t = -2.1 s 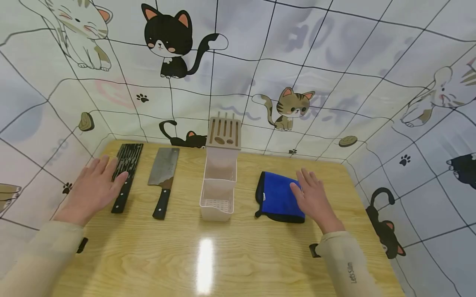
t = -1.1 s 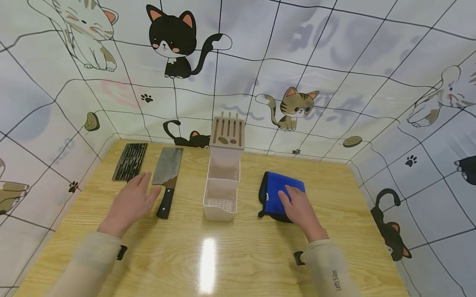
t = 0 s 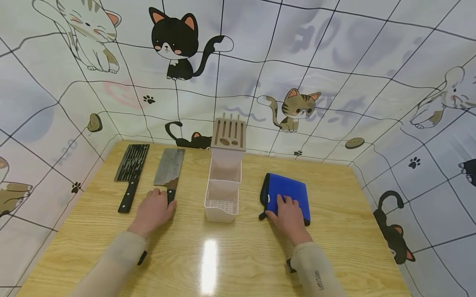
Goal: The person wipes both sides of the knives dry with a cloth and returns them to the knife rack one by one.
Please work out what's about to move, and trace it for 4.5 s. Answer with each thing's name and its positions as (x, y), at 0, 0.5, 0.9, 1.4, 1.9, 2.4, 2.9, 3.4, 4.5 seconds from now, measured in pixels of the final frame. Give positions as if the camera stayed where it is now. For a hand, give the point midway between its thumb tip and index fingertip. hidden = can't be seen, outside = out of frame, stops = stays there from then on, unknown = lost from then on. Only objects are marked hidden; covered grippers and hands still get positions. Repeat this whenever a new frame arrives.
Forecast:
silver cleaver with black handle: (170, 173) (169, 173) (170, 173) (172, 172) (172, 172) (172, 172) (169, 172) (167, 170) (184, 151)
blue cloth with black trim: (286, 197) (286, 197) (286, 197) (286, 196) (287, 196) (287, 194) (288, 189) (288, 187) (276, 182)
left hand: (171, 201) (172, 203) (171, 204) (171, 204) (171, 204) (173, 202) (167, 198) (165, 197) (178, 184)
right hand: (276, 204) (275, 205) (276, 207) (279, 206) (282, 199) (284, 202) (289, 200) (291, 194) (281, 188)

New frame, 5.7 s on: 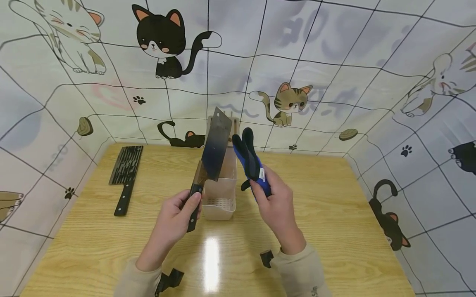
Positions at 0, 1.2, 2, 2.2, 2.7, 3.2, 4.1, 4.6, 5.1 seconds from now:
blue cloth with black trim: (251, 163) (229, 161) (226, 159) (228, 159) (228, 156) (239, 147) (223, 154) (222, 152) (231, 138)
left hand: (204, 199) (211, 189) (212, 189) (214, 191) (214, 193) (210, 191) (210, 196) (210, 197) (210, 200)
right hand: (256, 174) (232, 174) (229, 174) (232, 172) (233, 169) (250, 156) (228, 166) (228, 165) (234, 151)

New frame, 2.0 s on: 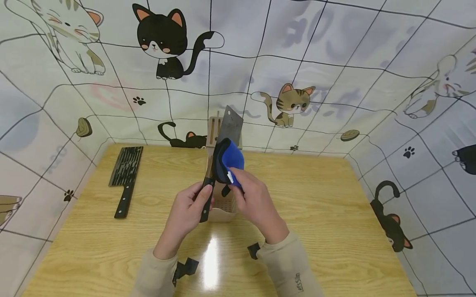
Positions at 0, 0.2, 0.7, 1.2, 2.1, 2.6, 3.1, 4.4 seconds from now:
blue cloth with black trim: (229, 162) (231, 161) (231, 158) (242, 150) (226, 156) (225, 155) (233, 141) (231, 130)
left hand: (215, 192) (217, 194) (216, 196) (213, 195) (212, 199) (212, 200) (213, 204) (209, 200)
right hand: (231, 177) (235, 175) (236, 172) (253, 159) (231, 169) (231, 168) (237, 153) (234, 140)

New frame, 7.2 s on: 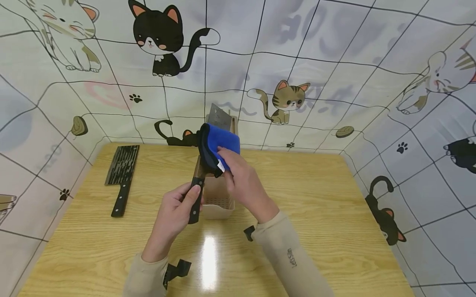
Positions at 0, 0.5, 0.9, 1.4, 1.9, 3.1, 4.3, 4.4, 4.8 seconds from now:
silver cleaver with black handle: (210, 150) (217, 156) (221, 157) (218, 156) (209, 151) (214, 155) (211, 153) stops
blue cloth with black trim: (219, 148) (231, 131) (239, 121) (228, 132) (215, 148) (228, 137) (222, 145) (219, 148) (216, 158)
left hand: (203, 192) (207, 197) (209, 200) (207, 197) (201, 192) (205, 197) (202, 195) stops
right hand: (225, 161) (235, 142) (242, 133) (231, 144) (218, 162) (230, 149) (224, 160) (222, 164) (216, 170)

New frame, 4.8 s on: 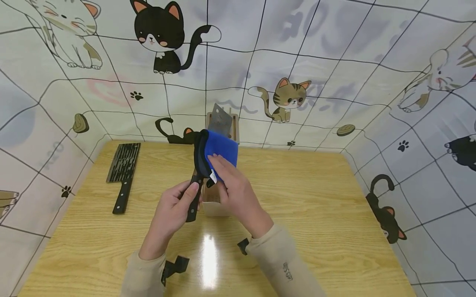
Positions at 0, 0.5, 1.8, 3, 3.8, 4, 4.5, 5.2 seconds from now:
blue cloth with black trim: (216, 155) (213, 167) (229, 140) (219, 158) (229, 132) (232, 126) (234, 126) (221, 150)
right hand: (216, 168) (211, 181) (229, 151) (220, 171) (229, 143) (231, 136) (233, 137) (221, 163)

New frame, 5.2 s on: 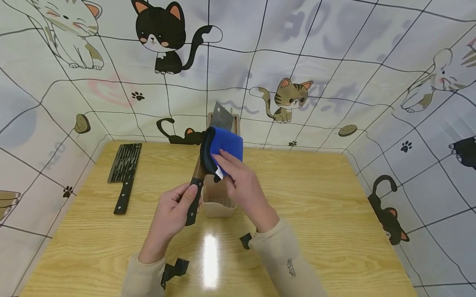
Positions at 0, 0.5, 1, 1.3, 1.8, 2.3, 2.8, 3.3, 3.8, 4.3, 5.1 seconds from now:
silver cleaver with black handle: (211, 149) (211, 149) (214, 153) (216, 154) (216, 153) (209, 149) (204, 145) (201, 144) (210, 149) (216, 152) (217, 152)
blue cloth with black trim: (222, 151) (222, 153) (231, 140) (236, 131) (235, 137) (235, 145) (241, 146) (253, 145) (258, 133) (251, 131) (237, 150)
left hand: (201, 193) (201, 192) (203, 195) (203, 197) (205, 198) (200, 187) (192, 190) (189, 191) (194, 194) (201, 196) (202, 196)
right hand: (222, 164) (222, 167) (231, 152) (236, 141) (234, 147) (237, 156) (248, 153) (261, 145) (266, 133) (255, 140) (236, 161)

